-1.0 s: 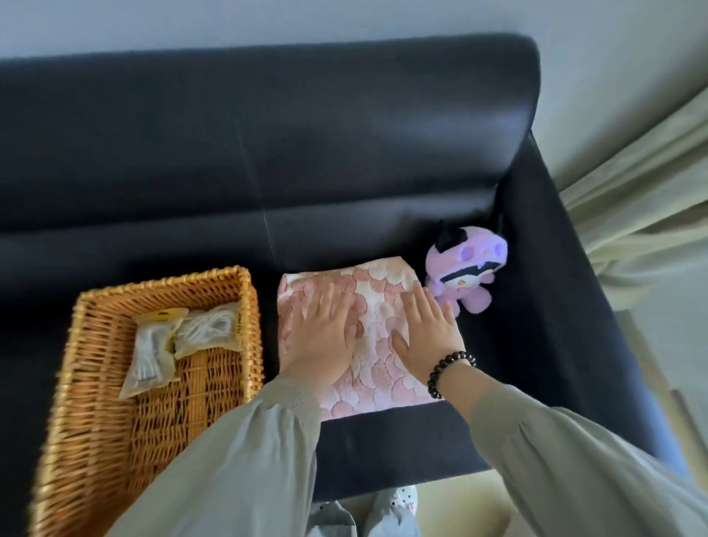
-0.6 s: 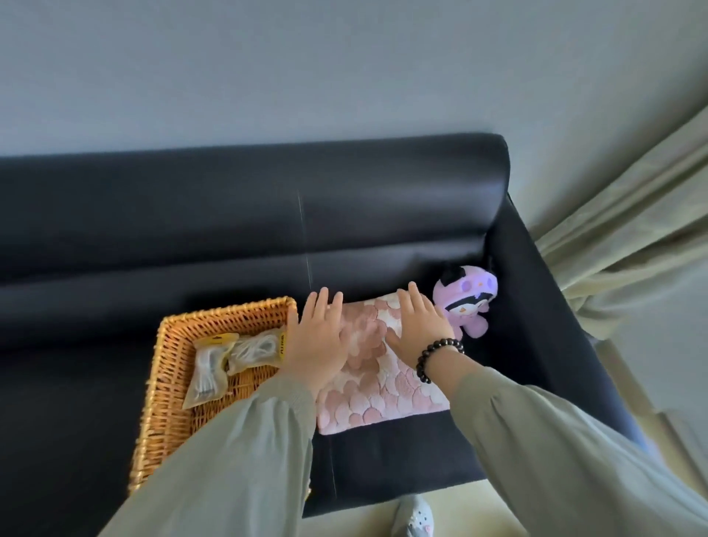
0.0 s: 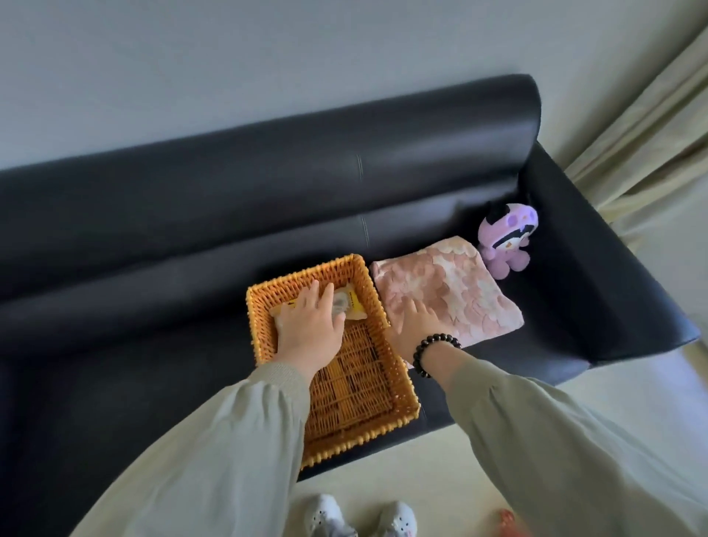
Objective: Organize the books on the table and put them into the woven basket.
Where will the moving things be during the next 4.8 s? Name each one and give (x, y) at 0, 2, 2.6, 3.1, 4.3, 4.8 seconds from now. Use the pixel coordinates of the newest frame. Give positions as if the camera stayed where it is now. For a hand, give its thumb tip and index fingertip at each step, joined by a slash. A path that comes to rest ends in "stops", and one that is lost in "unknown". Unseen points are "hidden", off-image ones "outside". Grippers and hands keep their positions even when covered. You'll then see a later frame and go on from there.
woven wicker basket: (337, 371) (328, 344) (379, 397) (476, 527) outside outside
left hand: (340, 307)/(327, 278) (307, 317)/(318, 287) (327, 322)/(332, 277) (396, 404)/(385, 403) outside outside
right hand: (386, 325)/(404, 294) (387, 403)/(385, 403) (460, 452)/(457, 463) outside outside outside

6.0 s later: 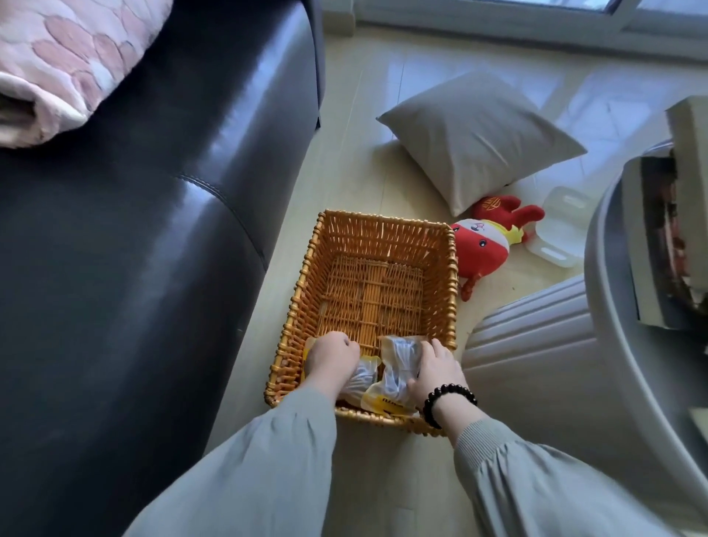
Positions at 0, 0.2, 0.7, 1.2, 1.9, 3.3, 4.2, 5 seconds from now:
left hand: (348, 341)/(354, 358) (360, 322)/(366, 335) (376, 260)/(377, 237) (470, 228)/(461, 161) outside outside outside outside
right hand: (408, 371)/(420, 340) (414, 359)/(423, 334) (423, 289)/(457, 245) (574, 262)/(655, 152) outside outside outside outside

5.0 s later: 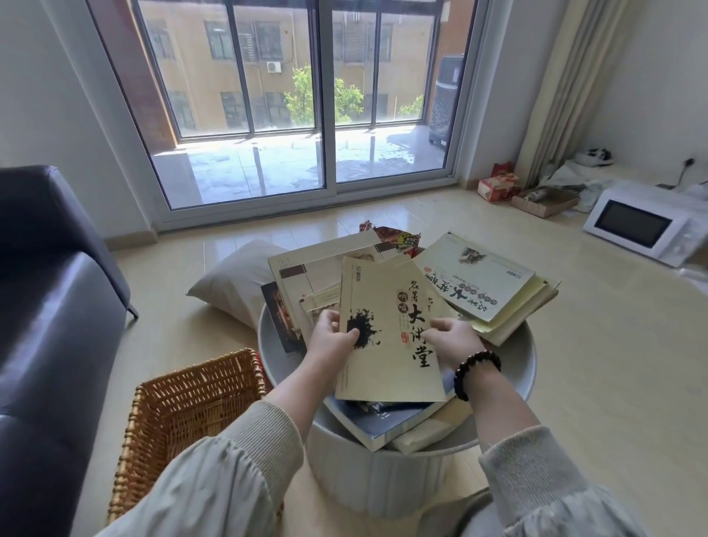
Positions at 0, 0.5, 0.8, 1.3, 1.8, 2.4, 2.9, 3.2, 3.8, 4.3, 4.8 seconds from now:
cream book with black ink splash: (389, 330) (342, 325) (357, 330) (360, 334) (374, 389) (353, 400) (352, 364) (394, 276) (396, 287) hidden hidden
thin cream booklet with calligraphy title: hidden (411, 331) (427, 327) (465, 274) (366, 330) (351, 323) (388, 291) (397, 275) (402, 284) (442, 287) (457, 298)
thin tan booklet: hidden hidden hidden (415, 304) (415, 304) (429, 314) (451, 276) hidden hidden hidden hidden
cream book with small picture and calligraphy: (374, 350) (374, 350) (374, 350) (374, 350) (374, 350) (374, 350) (374, 350) (374, 350) (374, 350) (374, 350) (371, 318)
left hand: (357, 332)/(353, 319) (309, 322)/(303, 310) (323, 322)/(318, 307) (324, 333)/(318, 321) (340, 339)/(328, 326) (321, 331)/(323, 311) (343, 294)/(336, 272) (366, 289)/(357, 262) (384, 294)/(371, 275) (317, 319)/(294, 286) (340, 320)/(323, 291)
right hand: (426, 335)/(433, 321) (393, 346)/(441, 305) (407, 340)/(440, 327) (513, 289)/(511, 280) (407, 322)/(427, 313) (450, 305)/(447, 303) (467, 256)/(441, 261) (417, 279)/(436, 236) (412, 309)/(417, 293) (453, 298)/(462, 295) (475, 303)/(492, 318)

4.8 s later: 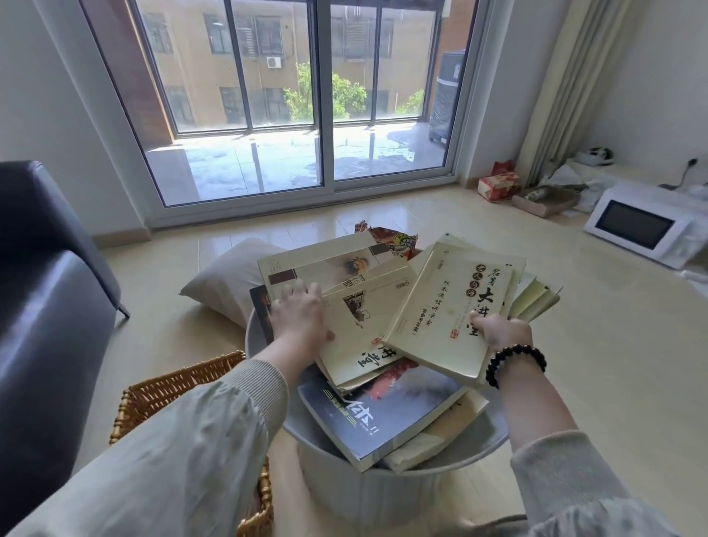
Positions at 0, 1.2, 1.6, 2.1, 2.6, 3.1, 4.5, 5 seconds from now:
thin cream booklet with calligraphy title: (454, 308) (417, 334) (479, 306) (412, 329) (412, 306) (410, 231) (353, 286) (360, 312)
cream book with small picture and calligraphy: (363, 327) (359, 301) (352, 295) (370, 294) (467, 294) (459, 211) (405, 268) hidden
cream book with calligraphy title: hidden (398, 379) (398, 379) (398, 379) (423, 383) (405, 277) hidden hidden
beige book with faces in grey circle: hidden hidden hidden (323, 313) (323, 313) (371, 328) (349, 192) (346, 230)
left hand: (331, 327)/(314, 296) (309, 330)/(311, 317) (309, 333)/(309, 320) (350, 327)/(336, 328) (391, 336)/(376, 320) (319, 320)/(300, 294) (338, 328)/(322, 298) (347, 342)/(334, 309)
right hand: (473, 311)/(490, 326) (428, 325)/(437, 334) (506, 311)/(503, 322) (434, 328)/(449, 338) (428, 311)/(450, 313) (431, 230)/(447, 219) (372, 293)/(397, 261) (371, 341)/(383, 309)

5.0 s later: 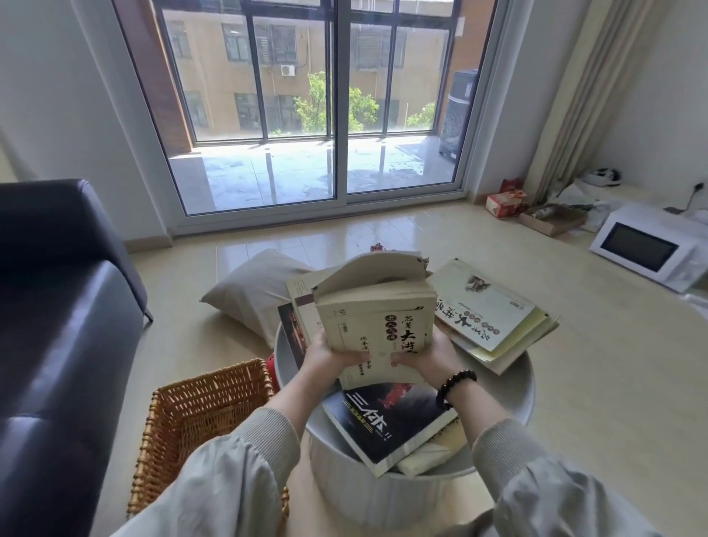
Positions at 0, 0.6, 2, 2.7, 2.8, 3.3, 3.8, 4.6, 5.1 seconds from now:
thin cream booklet with calligraphy title: (379, 334) (277, 323) (210, 422) (218, 421) (218, 421) (219, 417) (213, 415) stops
beige book with faces in grey circle: (374, 269) (185, 294) (147, 427) (156, 435) (155, 435) (157, 432) (157, 432) hidden hidden
left hand: (368, 361)/(356, 331) (259, 327)/(259, 316) (209, 448)/(208, 447) (209, 449)/(211, 464) (209, 447)/(212, 460) (208, 441)/(213, 460) (188, 425)/(193, 430) (202, 354)/(217, 341) (308, 349)/(317, 335)
right hand: (388, 361)/(399, 332) (290, 323)/(299, 305) (241, 410)/(245, 403) (240, 437)/(242, 418) (244, 441)/(241, 419) (242, 422)/(242, 406) (225, 406)/(228, 388) (261, 337)/(267, 309) (382, 300)/(385, 314)

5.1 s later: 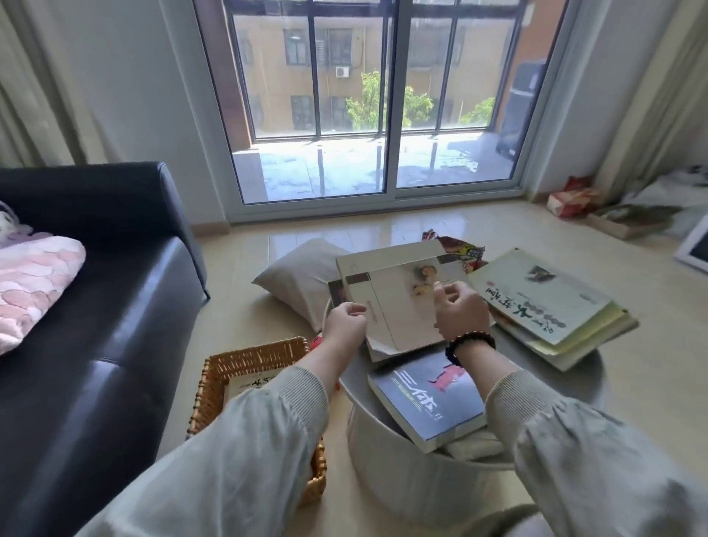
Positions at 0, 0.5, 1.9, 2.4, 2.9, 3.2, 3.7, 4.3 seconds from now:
beige book with portrait and dark corners: (404, 304) (425, 303) (477, 278) (468, 296) (457, 317) (514, 313) (517, 307) (513, 303)
thick off-white book: (382, 259) (382, 259) (385, 282) (390, 268) (450, 236) (449, 313) (450, 317) (443, 320)
yellow-orange Three-Body novel: hidden hidden (434, 293) (434, 293) (434, 293) (434, 293) (434, 293) (415, 291)
left hand: (359, 321)/(368, 309) (380, 289)/(364, 264) (366, 303)/(357, 304) (370, 272)/(359, 274) (404, 252)/(404, 250) (397, 355)/(419, 335) (354, 300)/(332, 274) (372, 307)/(347, 295)
right hand: (438, 277)/(440, 293) (486, 310)/(456, 322) (476, 300)/(463, 302) (476, 322)/(467, 319) (471, 338)/(460, 331) (504, 305)/(460, 311) (461, 350)/(454, 344) (458, 353)/(453, 351)

